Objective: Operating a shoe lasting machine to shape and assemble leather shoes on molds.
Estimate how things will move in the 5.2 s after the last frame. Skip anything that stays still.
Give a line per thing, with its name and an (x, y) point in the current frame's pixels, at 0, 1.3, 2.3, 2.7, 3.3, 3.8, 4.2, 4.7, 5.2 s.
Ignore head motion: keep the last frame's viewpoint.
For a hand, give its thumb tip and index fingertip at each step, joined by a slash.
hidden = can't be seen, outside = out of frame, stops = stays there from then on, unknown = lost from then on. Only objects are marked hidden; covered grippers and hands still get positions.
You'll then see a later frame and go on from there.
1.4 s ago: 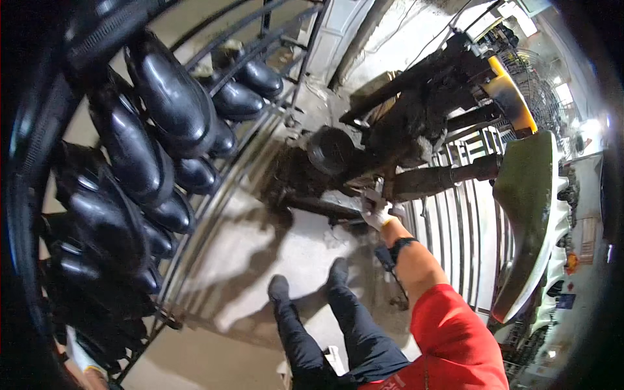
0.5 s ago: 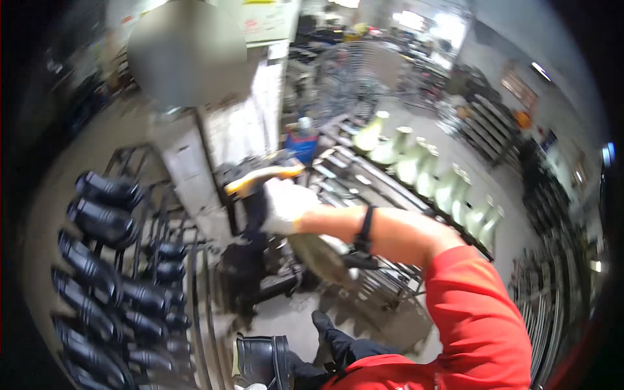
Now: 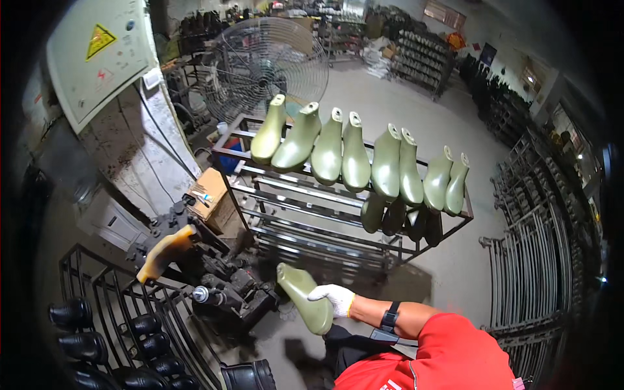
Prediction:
black leather shoe: (250, 376) (241, 299) (225, 318) (233, 325) (281, 357) outside outside hidden hidden
left hand: (257, 389)/(236, 365) (272, 333)/(273, 325) (218, 332)/(203, 310) (239, 342)/(239, 337) (312, 383)/(261, 362) outside outside unknown
right hand: (310, 296)/(300, 291) (230, 292)/(229, 242) (216, 320)/(214, 306) (233, 336)/(224, 321) (300, 382)/(284, 353) outside (295, 378)/(293, 373) (303, 295)/(303, 288) (202, 307)/(187, 250)

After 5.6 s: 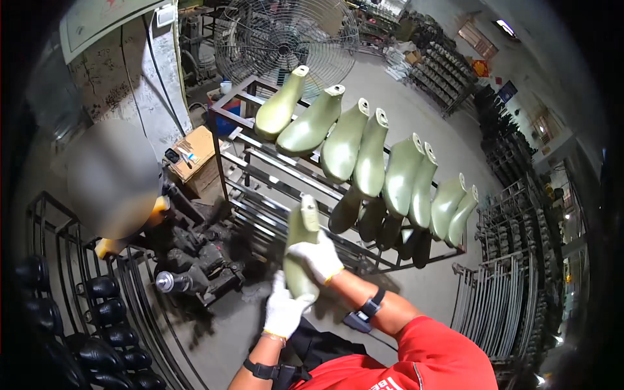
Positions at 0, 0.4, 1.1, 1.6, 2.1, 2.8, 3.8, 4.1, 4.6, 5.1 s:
green shoe last: (302, 252) (349, 187) hidden hidden hidden hidden hidden hidden hidden hidden
black leather shoe: (100, 288) (100, 288) (100, 288) (117, 304) (117, 304) (161, 359) (184, 319) (181, 329) (188, 324) (190, 308)
left hand: (309, 302)/(288, 281) (259, 335)/(248, 332) (222, 377)/(218, 373) outside (191, 362)/(182, 360) (214, 359)/(218, 352) (166, 306)/(162, 286) (171, 328)/(165, 305) (190, 329)/(192, 327) (213, 329)/(197, 318)
right hand: (292, 248)/(300, 225) (339, 176)/(353, 176) (224, 346)/(222, 333) (117, 273)/(119, 270) (133, 301)/(132, 299) (189, 331)/(189, 278) (161, 315)/(178, 267) (169, 329)/(170, 303) (186, 333)/(183, 305) (198, 330)/(200, 284)

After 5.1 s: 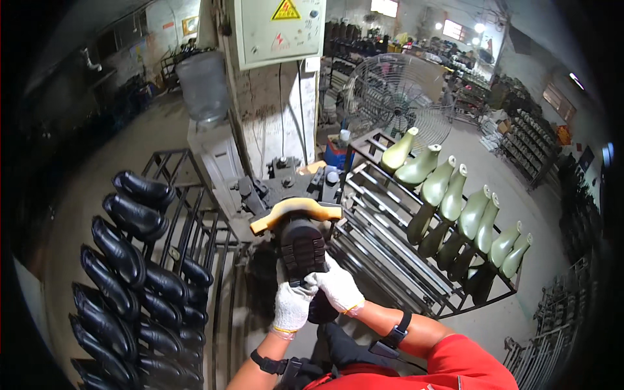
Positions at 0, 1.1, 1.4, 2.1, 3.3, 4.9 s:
black leather shoe: (305, 263) (268, 335) (217, 279) (201, 242) stops
green shoe last: hidden (297, 263) (297, 263) (307, 255) (435, 303) hidden
black leather shoe: (195, 272) (195, 272) hidden hidden (330, 330) (320, 258)
left hand: (312, 288)/(303, 276) (264, 352)/(258, 345) (223, 278)/(217, 281) (196, 262)/(198, 274) (330, 339)/(332, 330) (304, 252)/(293, 235)
right hand: (308, 277)/(319, 251) (288, 346)/(277, 341) (312, 323)/(310, 318) (332, 260)/(336, 254) (438, 307)/(431, 305) (308, 247)/(305, 238)

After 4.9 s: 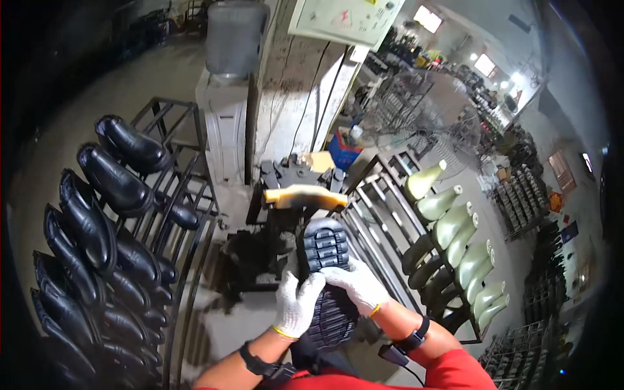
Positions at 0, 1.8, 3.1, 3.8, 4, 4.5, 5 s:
black leather shoe: (329, 283) (329, 294) hidden (177, 231) stops
green shoe last: hidden (322, 259) (316, 259) (355, 256) (366, 289) (409, 326) (414, 317)
black leather shoe: hidden hidden hidden (187, 276) (206, 320) (310, 340) (346, 338)
left hand: (314, 275)/(303, 250) (330, 327)/(307, 297) (180, 238)/(171, 241) (170, 275)/(168, 273) (212, 314)/(211, 309) (299, 348)/(299, 346) (335, 331)/(333, 326)
right hand: (323, 273)/(319, 259) (323, 292)/(334, 275) (321, 287)/(348, 228) (346, 279)/(351, 248) (365, 307)/(352, 300) (412, 328)/(411, 324) (370, 325)/(367, 307)

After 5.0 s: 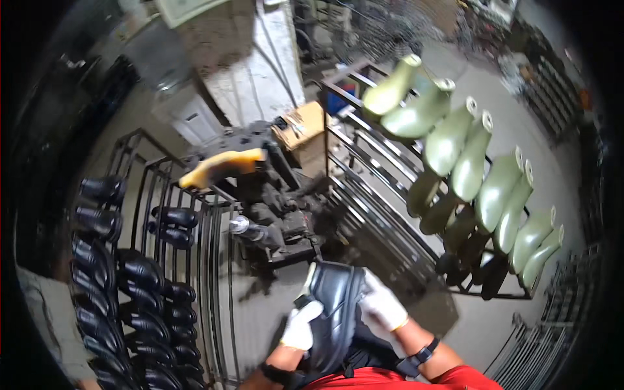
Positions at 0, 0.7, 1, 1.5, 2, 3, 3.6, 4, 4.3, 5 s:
black leather shoe: (331, 314) (240, 242) (250, 240) (255, 256) (268, 250) (223, 334) (218, 320) (220, 312) (218, 310) (164, 268)
left hand: (317, 308)/(318, 300) (233, 305)/(234, 299) (224, 252)/(227, 242) (234, 259)/(231, 242) (244, 256)/(236, 229) (224, 354)/(212, 341) (200, 317)/(198, 305) (205, 310)/(211, 300) (209, 330)/(207, 317) (158, 263)/(149, 264)
right hand: (357, 295)/(357, 269) (216, 238)/(216, 184) (209, 244)/(233, 180) (236, 250)/(236, 242) (258, 257)/(252, 254) (228, 350)/(227, 322) (233, 333)/(226, 312) (226, 326)/(222, 304) (219, 319)/(220, 309) (294, 318)/(303, 310)

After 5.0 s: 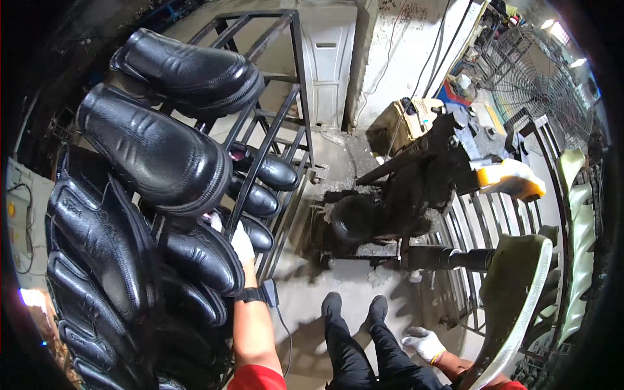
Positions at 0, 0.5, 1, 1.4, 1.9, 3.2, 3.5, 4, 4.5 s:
green shoe last: (509, 302) (509, 302) (517, 271) (457, 335) (507, 298) hidden hidden hidden hidden
black leather shoe: hidden hidden (352, 353) (396, 337) (438, 340) (509, 308) (499, 315) (490, 321) (506, 314)
left hand: (236, 219)/(218, 215) (232, 257)/(221, 253) (371, 360)/(373, 345) (387, 356)/(385, 343) (425, 360)/(428, 349) (500, 295)/(492, 280) (489, 308)/(486, 270) (484, 326)/(482, 286) (472, 354)/(471, 327)
right hand: (403, 341)/(407, 331) (445, 326)/(450, 312) (516, 287)/(535, 224) (467, 335)/(459, 328) (503, 295)/(502, 292) (528, 309)/(529, 246) (509, 312)/(499, 283) (495, 335)/(491, 305) (494, 346)/(496, 327)

